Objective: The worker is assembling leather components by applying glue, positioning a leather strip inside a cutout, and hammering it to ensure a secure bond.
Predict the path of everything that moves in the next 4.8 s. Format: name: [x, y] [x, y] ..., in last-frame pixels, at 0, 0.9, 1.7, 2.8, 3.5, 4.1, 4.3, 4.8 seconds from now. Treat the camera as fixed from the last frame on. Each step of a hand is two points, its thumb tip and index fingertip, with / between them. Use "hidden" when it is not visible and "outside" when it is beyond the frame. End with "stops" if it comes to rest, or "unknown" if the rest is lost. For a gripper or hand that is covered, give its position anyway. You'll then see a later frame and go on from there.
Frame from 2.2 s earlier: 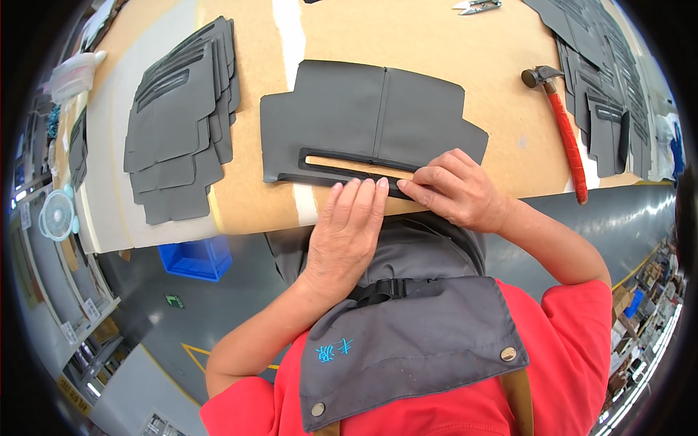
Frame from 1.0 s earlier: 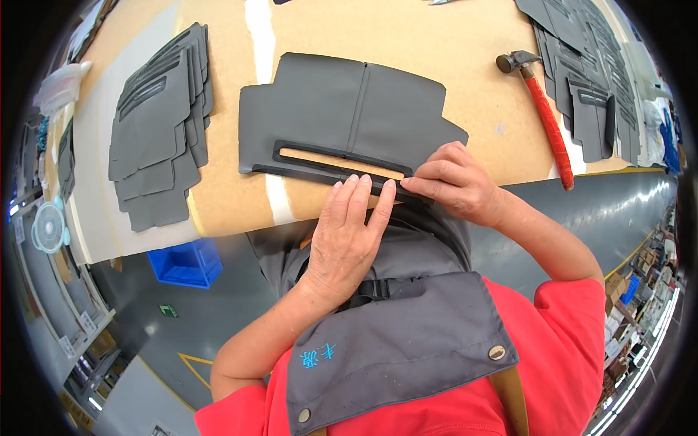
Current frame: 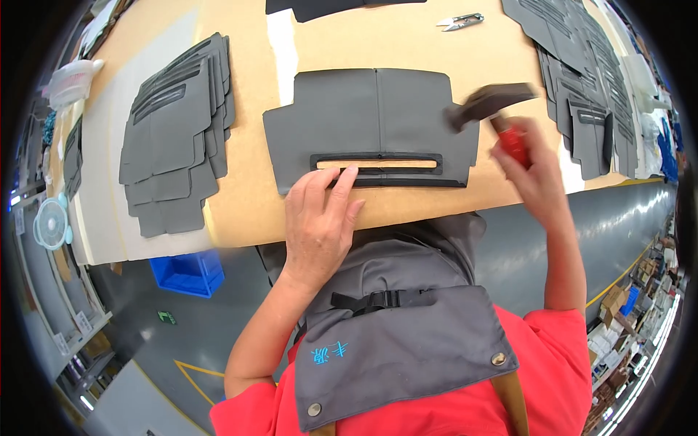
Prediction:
grey leather panel with open slot and black reverse: [375, 126] [377, 120] [377, 127] [382, 129] [403, 162] outside outside outside
red-handled hammer: [502, 124] [447, 159] [441, 179] [535, 126] [531, 117] stops
left hand: [355, 203]/[353, 170] [361, 201]/[367, 176] [359, 201]/[358, 179] [366, 201]/[376, 173] [373, 233]/[375, 200] outside outside unknown
right hand: [494, 150]/[501, 127] [450, 176]/[422, 141] [451, 188]/[407, 153] [523, 132]/[531, 97] [446, 236]/[435, 220] outside outside [199, 125]/[195, 110]

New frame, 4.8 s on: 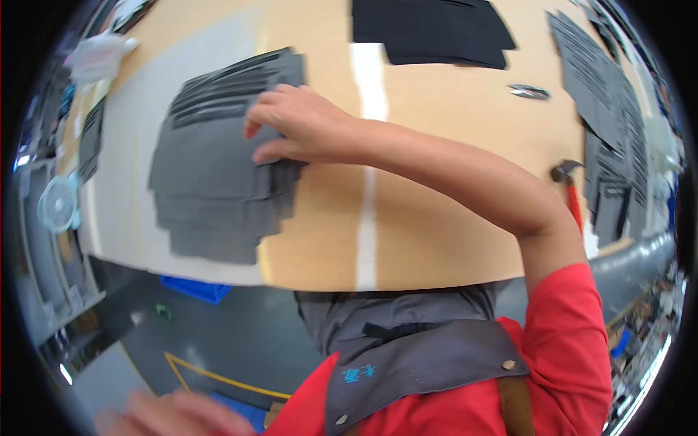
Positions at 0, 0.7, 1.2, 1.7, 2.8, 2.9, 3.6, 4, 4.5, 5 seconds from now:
grey leather panel with black-bordered slit: [213, 155] [213, 145] [357, 228] [437, 217] [448, 243] [447, 243] [447, 239] [447, 238] [440, 236] [435, 240]
left hand: outside [236, 210]/[224, 196] [202, 215]/[201, 200] [419, 229]/[428, 202] [401, 222]/[395, 184] [401, 222]/[396, 183] [402, 227]/[394, 184] [403, 230]/[394, 188] [395, 220]/[385, 182] [396, 209]/[396, 173]
right hand: [267, 148]/[264, 129] [252, 152]/[251, 151] [442, 240]/[440, 237] [528, 130]/[532, 115] [417, 179]/[419, 168] [418, 178]/[419, 168] [425, 194]/[411, 176] [421, 199]/[404, 177] [414, 189]/[402, 164] [432, 196]/[412, 175]

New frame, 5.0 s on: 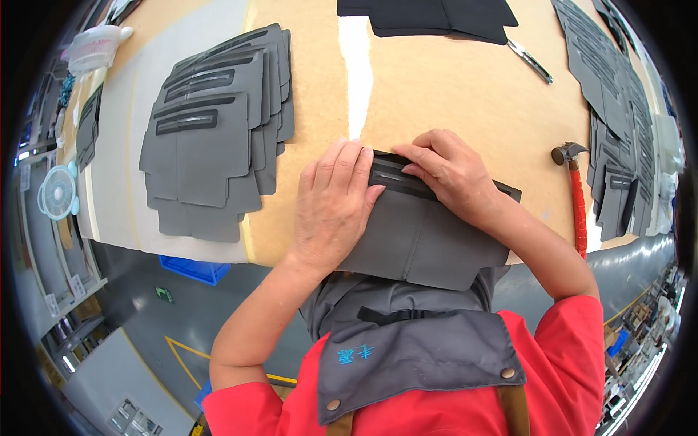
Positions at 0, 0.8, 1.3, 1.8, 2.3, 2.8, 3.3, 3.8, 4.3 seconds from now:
grey leather panel with black-bordered slit: [418, 220] [410, 222] [406, 222] stops
left hand: [378, 186]/[376, 147] [396, 198]/[384, 154] [416, 206]/[397, 160] [423, 209]/[410, 165] [423, 212]/[418, 171] [433, 215]/[430, 173] [449, 226]/[445, 182] [457, 232]/[456, 189] [460, 234]/[465, 194]
right hand: [417, 173]/[395, 150] [422, 176]/[399, 154] [434, 178]/[423, 163] [446, 188]/[429, 172] [453, 194]/[434, 176] [465, 198]/[447, 179] [476, 201]/[458, 183] [482, 206]/[472, 193] [489, 211]/[480, 199]

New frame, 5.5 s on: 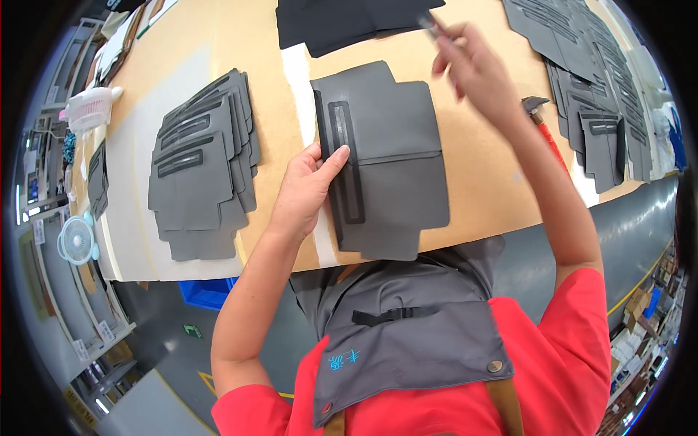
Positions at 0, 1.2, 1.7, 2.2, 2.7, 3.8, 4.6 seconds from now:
metal thread snips: [434, 28] [380, 179] [378, 181] [396, 113] [401, 146] [384, 188] [381, 187]
left hand: [346, 147]/[349, 147] [343, 168]/[353, 167] [346, 169]/[354, 169] [347, 170]/[351, 171] [314, 172]/[336, 168] [349, 186]/[354, 175] [357, 192]/[359, 177]
right hand: [439, 40]/[434, 45] [400, 184]/[377, 154] [400, 189]/[377, 159] [377, 131]/[384, 128] [370, 148]/[396, 157] [395, 182]/[383, 188] [389, 184]/[375, 190]

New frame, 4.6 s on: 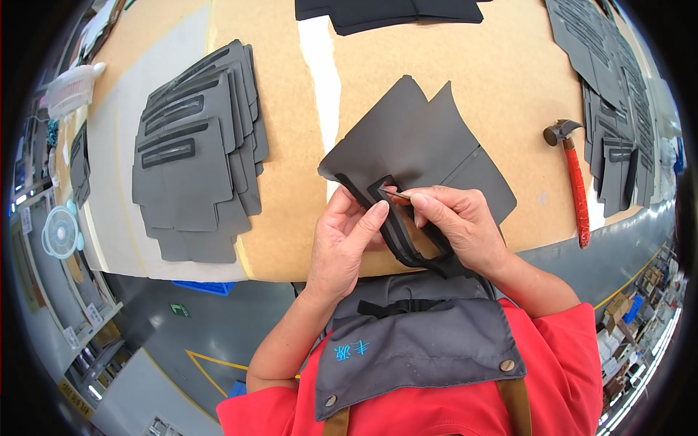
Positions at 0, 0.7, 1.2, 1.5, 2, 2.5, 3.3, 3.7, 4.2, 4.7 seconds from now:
grey leather panel with black-bordered slit: [420, 172] [409, 172] [397, 168] [403, 168] [413, 177] [415, 179] [418, 179] [404, 172] [433, 196] [418, 213]
metal thread snips: [404, 196] [408, 199] [415, 166] [416, 239] [410, 235] [408, 236] [411, 238] [492, 188] [423, 165] [425, 142]
left hand: [380, 203]/[381, 182] [348, 201]/[362, 192] [339, 211]/[362, 232] [348, 211]/[366, 237] [364, 224]/[380, 235] [373, 234]/[381, 243] [374, 236]/[381, 241] [356, 181]/[347, 210] [342, 145]/[324, 120] [372, 198]/[353, 161]
right hand: [417, 197]/[396, 199] [418, 202]/[401, 198] [428, 176]/[410, 173] [431, 241]/[416, 239] [432, 240]/[415, 243] [427, 239]/[413, 243] [428, 242]/[418, 248] [465, 204]/[460, 195] [436, 178]/[421, 161] [412, 176]/[427, 167]

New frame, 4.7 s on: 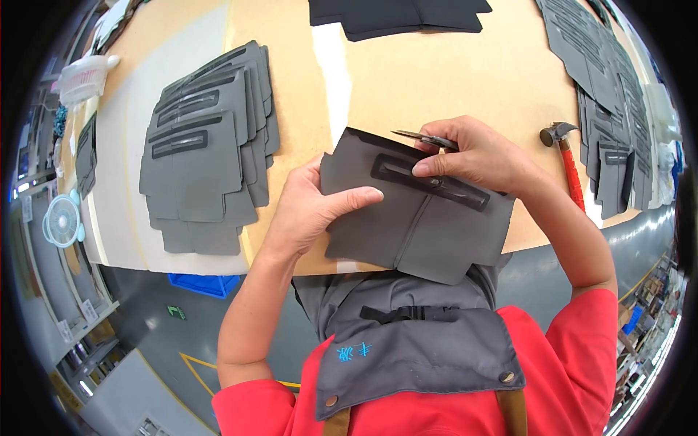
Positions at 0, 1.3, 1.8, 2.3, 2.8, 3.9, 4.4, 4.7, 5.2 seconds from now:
grey leather panel with black-bordered slit: [420, 207] [418, 213] [420, 216] [419, 217] [422, 223] [427, 226] [427, 227] [427, 228] [411, 215]
metal thread snips: [428, 140] [415, 188] [416, 191] [416, 192] [426, 203] [418, 208] [416, 211] [416, 212] [454, 128]
left hand: [376, 190]/[358, 157] [387, 198]/[390, 191] [390, 201]/[392, 197] [389, 204]/[391, 199] [375, 191]/[381, 190] [386, 205]/[391, 202] [385, 209]/[388, 207] [385, 209]/[388, 207] [356, 182]/[358, 180]
right hand: [415, 171]/[429, 164] [432, 191]/[423, 183] [431, 191]/[422, 187] [430, 190]/[422, 189] [438, 206]/[425, 204] [433, 208]/[424, 215] [431, 213]/[422, 218] [429, 214]/[422, 218] [447, 145]/[458, 111]

